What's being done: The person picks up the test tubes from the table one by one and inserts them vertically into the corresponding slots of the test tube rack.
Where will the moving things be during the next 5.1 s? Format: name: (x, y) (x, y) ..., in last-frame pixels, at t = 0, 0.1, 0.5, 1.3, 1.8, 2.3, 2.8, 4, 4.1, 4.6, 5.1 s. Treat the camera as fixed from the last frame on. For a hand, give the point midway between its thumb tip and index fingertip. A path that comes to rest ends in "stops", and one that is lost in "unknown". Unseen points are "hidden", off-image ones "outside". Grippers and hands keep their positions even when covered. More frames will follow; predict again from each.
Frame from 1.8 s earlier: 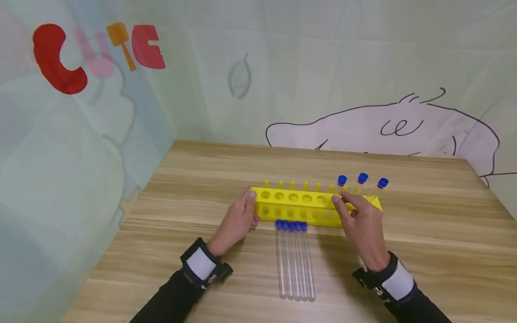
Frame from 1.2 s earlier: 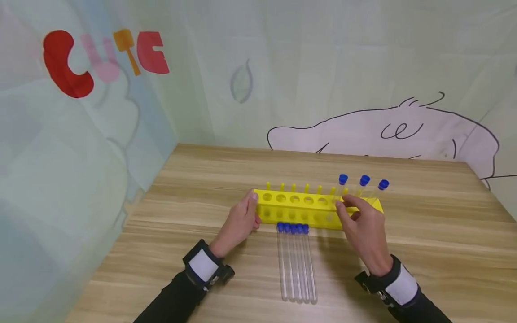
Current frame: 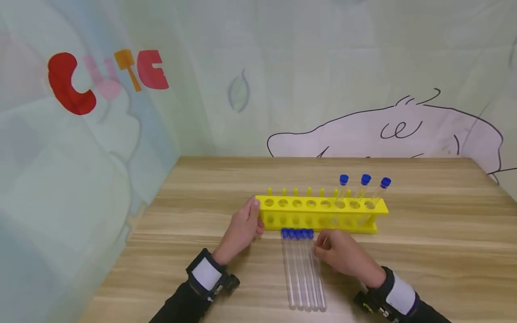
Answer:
clear test tube with blue cap: (317, 270) (317, 270) (318, 271) (326, 272) (325, 272) (326, 273) (325, 270) (323, 259) (323, 257) (325, 251) (326, 243)
right hand: (303, 248) (303, 250) (302, 252) (304, 255) (305, 255) (304, 254) (304, 250) (305, 240) (305, 238) (307, 234) (309, 227)

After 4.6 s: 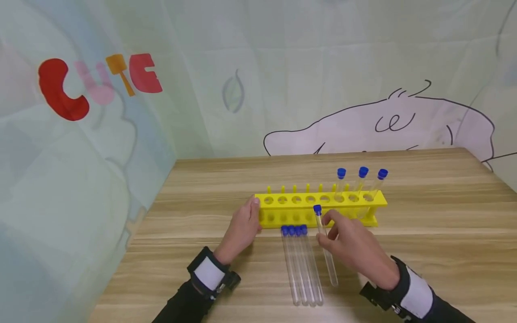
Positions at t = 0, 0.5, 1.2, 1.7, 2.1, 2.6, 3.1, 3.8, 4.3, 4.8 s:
clear test tube with blue cap: (326, 246) (327, 238) (324, 221) (324, 207) (324, 195) (325, 179) (325, 177) (324, 187) (324, 193) (324, 197)
right hand: (308, 230) (310, 223) (309, 209) (310, 196) (310, 185) (313, 167) (313, 167) (311, 179) (311, 185) (312, 190)

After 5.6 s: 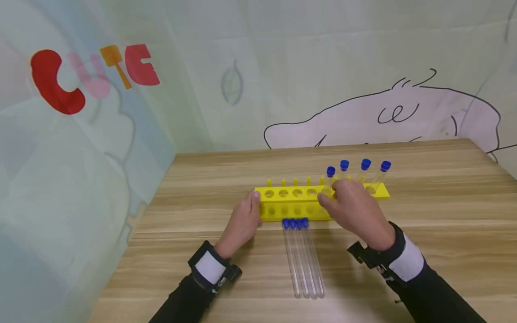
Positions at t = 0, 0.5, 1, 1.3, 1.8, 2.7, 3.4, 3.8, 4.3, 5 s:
clear test tube with blue cap: (313, 258) (313, 258) (313, 258) (314, 258) (313, 258) (317, 254) (317, 243) (319, 233) (317, 218) (316, 197)
right hand: (316, 201) (302, 213) (295, 229) (294, 235) (290, 233) (295, 234) (295, 221) (299, 212) (298, 196) (302, 176)

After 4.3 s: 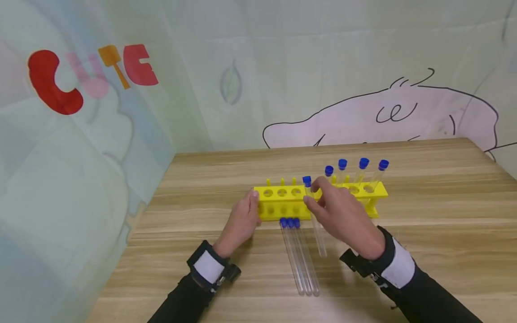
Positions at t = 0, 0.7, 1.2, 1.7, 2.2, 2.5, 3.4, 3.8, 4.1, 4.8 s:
clear test tube with blue cap: (315, 217) (314, 196) (318, 179) (319, 173) (317, 176) (316, 177) (312, 183) (311, 186) stops
right hand: (297, 196) (301, 176) (308, 165) (310, 163) (308, 165) (308, 165) (302, 169) (300, 172) (299, 173) (297, 177)

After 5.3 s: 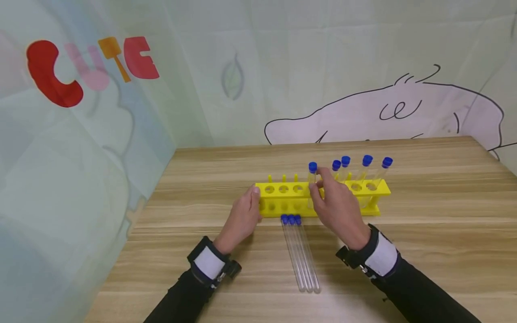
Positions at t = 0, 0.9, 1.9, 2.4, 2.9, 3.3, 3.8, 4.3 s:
right hand: (301, 177) (289, 211) (288, 232) (288, 237) (287, 236) (285, 234) (287, 236) (286, 231)

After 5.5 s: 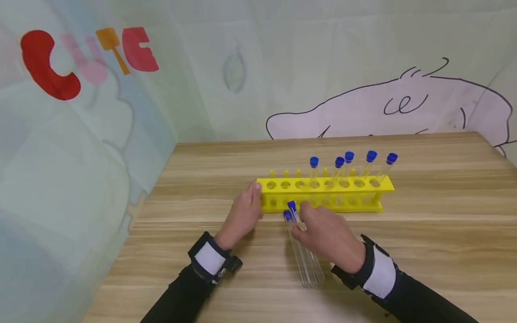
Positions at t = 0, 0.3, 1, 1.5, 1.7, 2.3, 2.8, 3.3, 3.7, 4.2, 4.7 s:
clear test tube with blue cap: (307, 241) (307, 240) (306, 228) (306, 222) (306, 221) (304, 214) (303, 210) (302, 205) (301, 200) (303, 195) (303, 190)
right hand: (286, 224) (286, 223) (287, 212) (287, 206) (287, 205) (286, 197) (284, 191) (283, 188) (285, 184) (287, 179) (289, 176)

